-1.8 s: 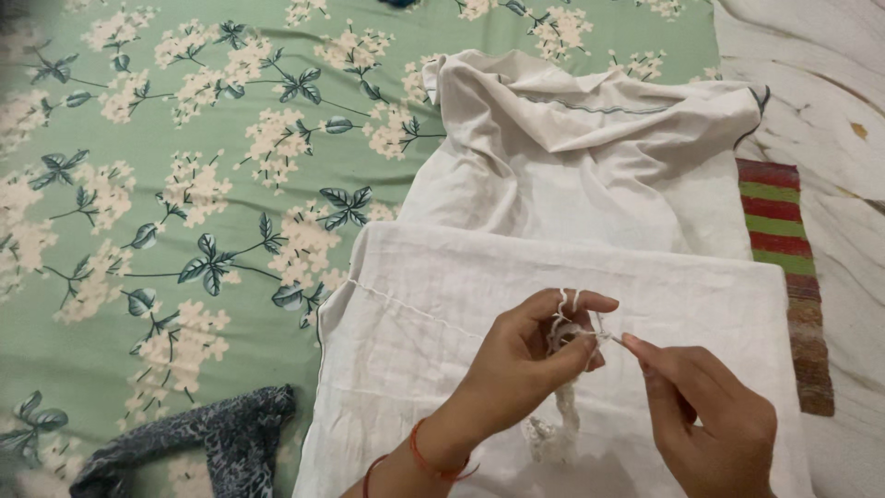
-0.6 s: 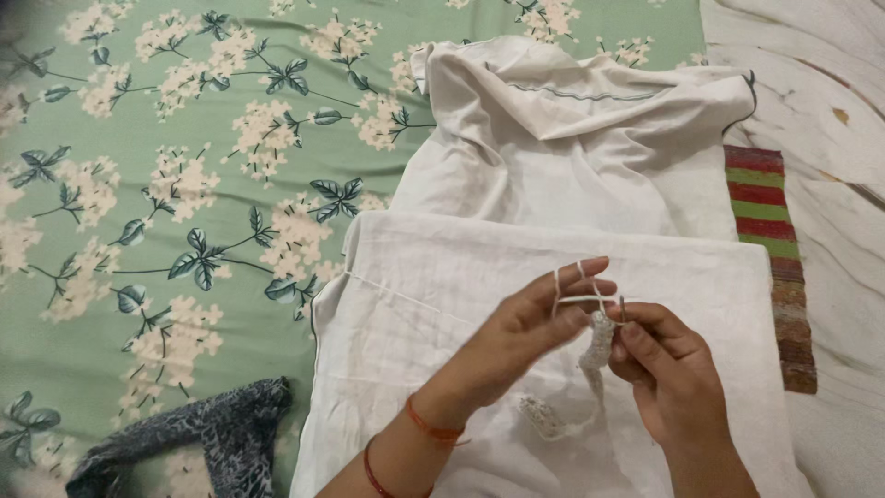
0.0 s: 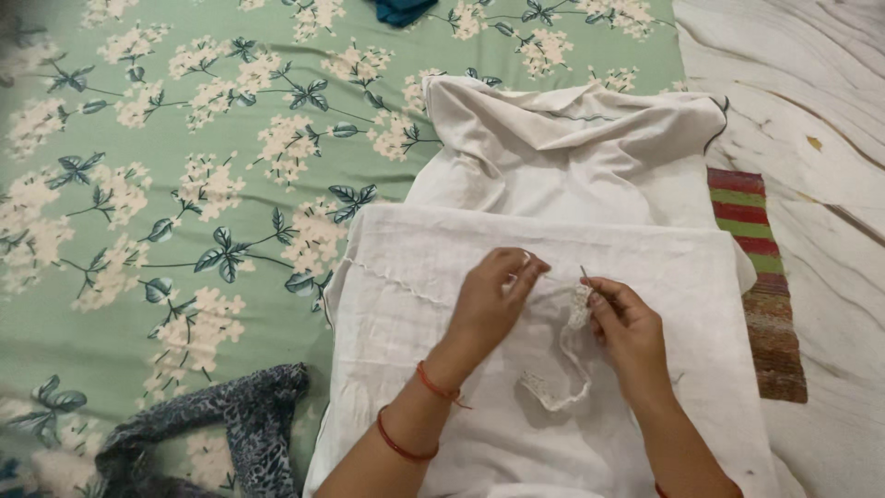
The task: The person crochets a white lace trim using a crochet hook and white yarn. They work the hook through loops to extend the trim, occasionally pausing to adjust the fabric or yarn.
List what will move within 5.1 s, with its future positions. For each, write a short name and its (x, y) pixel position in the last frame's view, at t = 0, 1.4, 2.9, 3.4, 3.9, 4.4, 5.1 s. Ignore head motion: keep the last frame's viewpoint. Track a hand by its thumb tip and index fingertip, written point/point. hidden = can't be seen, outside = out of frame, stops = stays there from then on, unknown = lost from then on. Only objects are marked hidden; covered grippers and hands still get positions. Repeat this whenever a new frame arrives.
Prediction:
metal crochet hook: (589, 282) (607, 292) stops
white crocheted lace trim with yarn: (570, 353) (560, 306) stops
white cloth-covered cushion: (539, 346) (539, 317) (563, 302) (555, 301) (542, 313) (548, 342) (549, 345)
left hand: (539, 265)/(545, 263) (347, 269)/(341, 243) (353, 273)/(341, 244) (356, 269)/(347, 262) (346, 265)/(343, 260) (448, 216)/(436, 204) (489, 221)/(489, 211)
right hand: (592, 298)/(583, 284) (744, 342)/(752, 333) (791, 329)/(806, 329) (759, 329)/(771, 329) (721, 301)/(727, 299) (629, 243)/(632, 236) (609, 307)/(621, 301)

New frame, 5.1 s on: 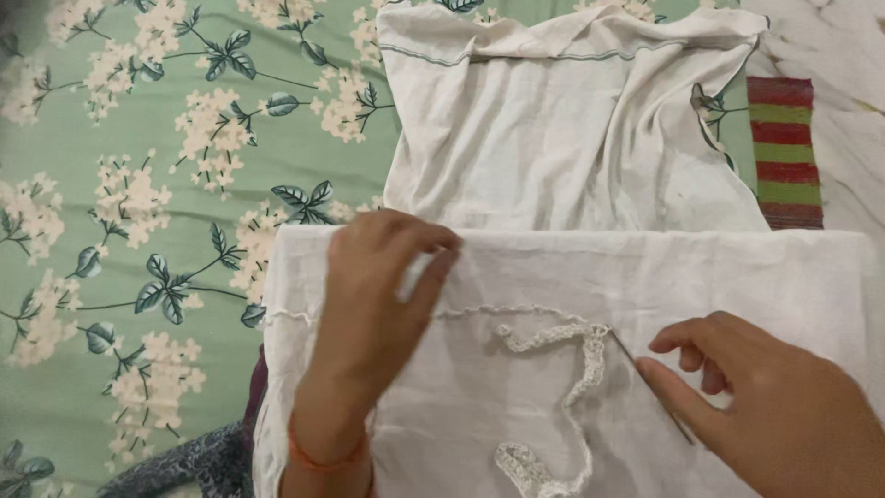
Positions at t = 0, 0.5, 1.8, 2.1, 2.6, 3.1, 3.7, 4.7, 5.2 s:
metal crochet hook: (650, 385) (655, 378) (666, 272) (696, 143) (686, 128) (697, 139) (695, 172) (639, 172) (638, 186)
white crocheted lace trim with yarn: (574, 397) (582, 407) (606, 376) (591, 295) (587, 244) (597, 247) (596, 272) (598, 284) (591, 279)
left hand: (449, 262)/(447, 247) (543, 322)/(547, 317) (608, 317)/(576, 317) (618, 165)/(606, 220) (548, 188)/(541, 242) (453, 176)/(487, 213) (510, 190)/(491, 222) (603, 218)/(536, 120) (585, 204)/(529, 117)
right hand: (656, 367)/(675, 350) (637, 375)/(655, 372) (658, 275)/(655, 269) (678, 170)/(682, 153) (672, 199)/(664, 174) (674, 199)/(664, 176) (671, 228)/(658, 205) (632, 231)/(622, 202) (628, 233)/(619, 209)

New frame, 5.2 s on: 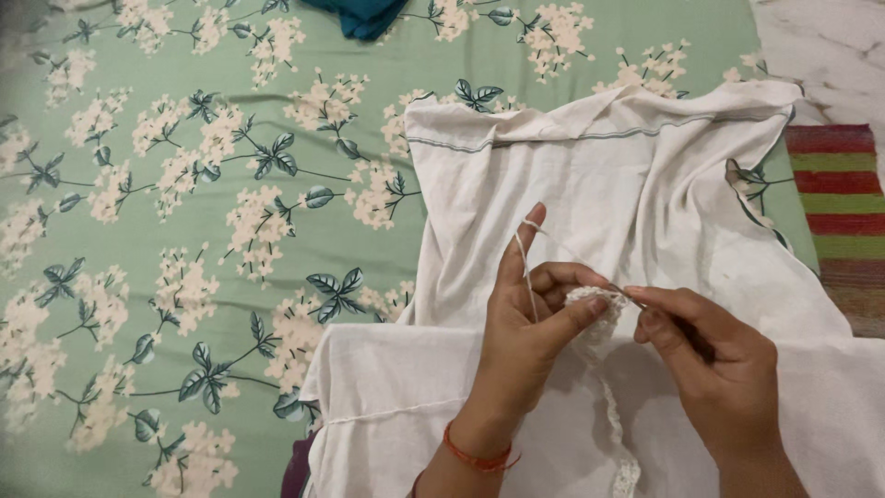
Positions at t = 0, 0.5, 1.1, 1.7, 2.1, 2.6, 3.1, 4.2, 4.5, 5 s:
metal crochet hook: (639, 304) (622, 302) (616, 305) (607, 295) (617, 295) (598, 295) (594, 303) (627, 309) (629, 308) (632, 300)
white crocheted lace trim with yarn: (604, 383) (604, 388) (603, 391) (606, 398) (601, 401) (601, 390) (595, 387) (600, 394) (600, 396) (605, 400)
left hand: (596, 302)/(539, 212) (587, 301)/(544, 215) (586, 299)/(536, 218) (585, 304)/(564, 257) (608, 316)/(570, 248) (580, 300)/(548, 237) (571, 299)/(548, 235) (602, 303)/(603, 257) (608, 311)/(605, 256) (623, 319)/(620, 257)
right hand: (647, 318)/(636, 293) (654, 336)/(632, 298) (648, 333)/(627, 297) (637, 326)/(620, 287) (633, 322)/(619, 289) (629, 325)/(610, 286) (633, 334)/(608, 295) (646, 328)/(625, 297) (643, 323)/(623, 293) (649, 322)/(632, 289)

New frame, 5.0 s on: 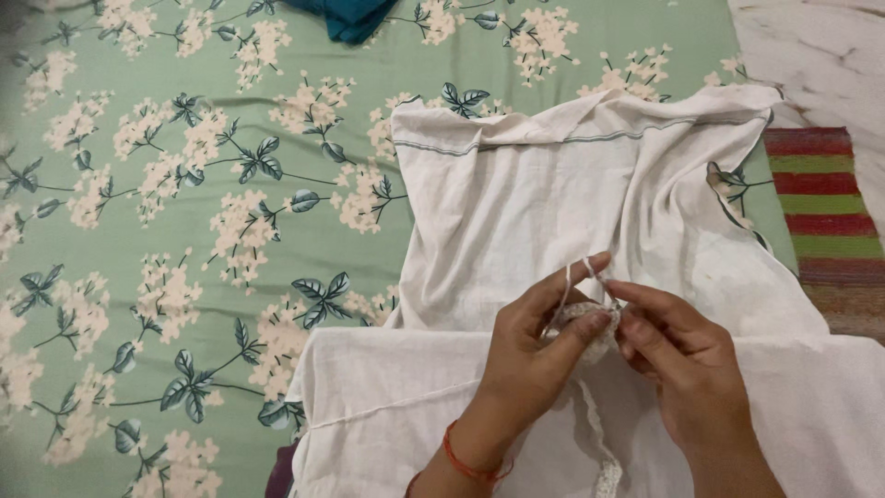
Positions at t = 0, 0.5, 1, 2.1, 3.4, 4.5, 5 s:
metal crochet hook: (615, 300) (611, 305) (598, 296) (695, 282) (640, 300) (626, 295) (634, 288)
white crocheted lace trim with yarn: (589, 398) (588, 398) (578, 391) (577, 378) (577, 398) stops
left hand: (604, 319)/(601, 258) (592, 309)/(585, 256) (570, 298)/(575, 251) (573, 299)/(589, 310) (597, 314)/(588, 241) (571, 293)/(565, 243) (578, 302)/(572, 246)
right hand: (632, 322)/(615, 290) (620, 322)/(610, 288) (624, 320)/(613, 292) (712, 294)/(683, 285) (648, 313)/(626, 305) (639, 321)/(621, 291) (653, 320)/(635, 281)

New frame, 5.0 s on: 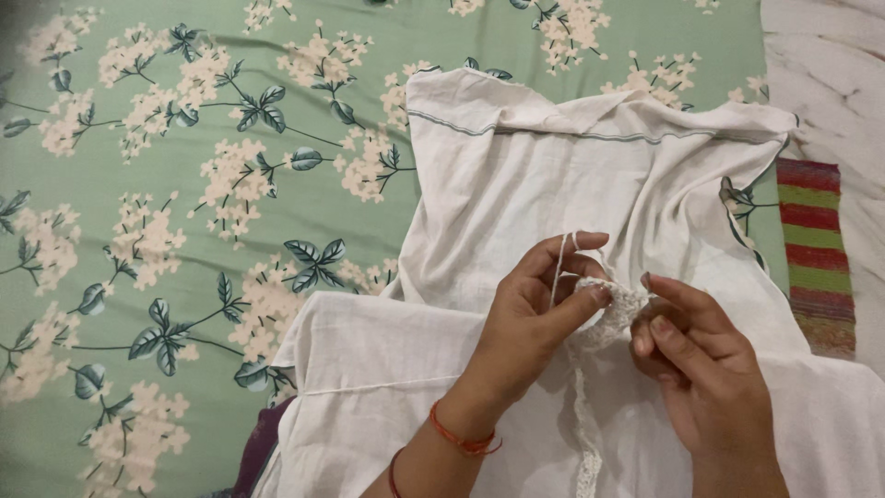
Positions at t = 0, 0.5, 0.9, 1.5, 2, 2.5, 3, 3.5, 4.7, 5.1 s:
metal crochet hook: (647, 290) (633, 299) (624, 294) (634, 303) (633, 304) (601, 298) (644, 290) (642, 269) (684, 271) (631, 293)
white crocheted lace trim with yarn: (579, 383) (581, 379) (582, 380) (584, 394) (582, 387) (577, 384) (570, 412) (559, 397) (574, 362) (563, 381)
left hand: (602, 295)/(602, 239) (596, 287)/(596, 235) (594, 286)/(594, 236) (615, 309)/(623, 268) (598, 292)/(596, 239) (574, 269)/(576, 237) (604, 294)/(597, 248) (607, 291)/(599, 247) (513, 227)/(544, 266) (594, 291)/(528, 197)
right hand: (662, 324)/(650, 284) (647, 320)/(638, 294) (648, 323)/(635, 292) (646, 323)/(638, 289) (637, 323)/(633, 291) (631, 327)/(617, 295) (657, 324)/(642, 284) (651, 304)/(639, 279) (681, 299)/(674, 283) (643, 316)/(635, 301)

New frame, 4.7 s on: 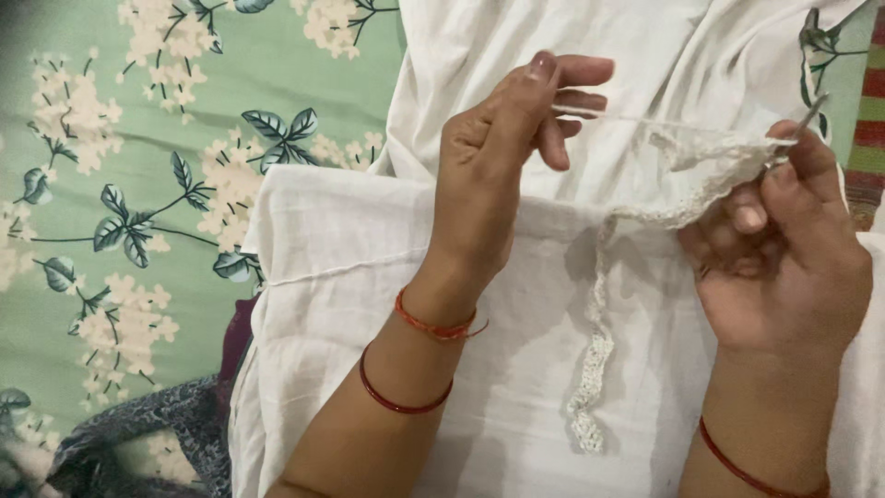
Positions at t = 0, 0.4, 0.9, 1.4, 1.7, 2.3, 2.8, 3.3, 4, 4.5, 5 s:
metal crochet hook: (794, 136) (702, 170) (712, 158) (691, 183) (681, 159) (679, 175) (677, 187) (668, 177) (682, 192) (667, 169) (664, 173)
white crocheted lace trim with yarn: (604, 256) (587, 278) (591, 277) (586, 274) (587, 270) (591, 334) (582, 287) (581, 294) (584, 293) stops
left hand: (537, 61)/(579, 126) (647, 162)/(568, 20) (643, 172)/(573, 22) (640, 157)/(578, 15) (642, 156)/(572, 15) (686, 188)/(698, 112) (633, 172)/(610, 46) (635, 177)/(620, 73) (640, 181)/(632, 63) (638, 176)/(631, 58) (634, 165)/(632, 62)
right hand: (777, 177)/(771, 155) (712, 201)/(705, 181) (718, 192)/(712, 168) (695, 191)/(700, 163) (694, 183)/(696, 151) (702, 197)/(706, 166) (682, 194)/(677, 170) (685, 192)/(677, 162) (687, 200)/(688, 169) stops

